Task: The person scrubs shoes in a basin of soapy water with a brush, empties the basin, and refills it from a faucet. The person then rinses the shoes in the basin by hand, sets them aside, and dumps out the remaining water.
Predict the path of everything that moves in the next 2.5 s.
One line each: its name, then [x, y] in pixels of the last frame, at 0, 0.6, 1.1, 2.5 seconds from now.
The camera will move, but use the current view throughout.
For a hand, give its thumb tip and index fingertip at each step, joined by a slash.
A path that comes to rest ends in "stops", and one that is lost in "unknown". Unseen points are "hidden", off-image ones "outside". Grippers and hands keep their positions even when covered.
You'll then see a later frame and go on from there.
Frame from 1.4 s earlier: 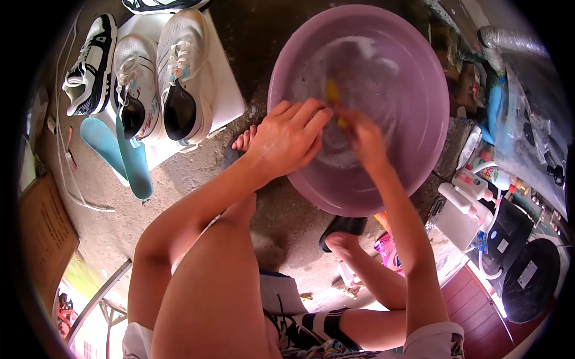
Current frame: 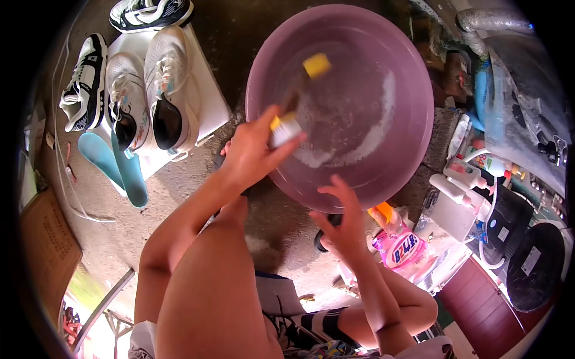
purple plastic basin: [340, 108] [379, 87] [411, 109] [362, 92]
yellow and brown scrub brush: [293, 103] [243, 75] [247, 82] [372, 59]
left hand: [300, 147]/[293, 127] [262, 112]/[237, 91] [257, 120]/[240, 101] [354, 88]/[372, 55]
right hand: [326, 208]/[335, 183] [453, 184]/[450, 167] [525, 124]/[521, 114] [423, 193]/[430, 159]

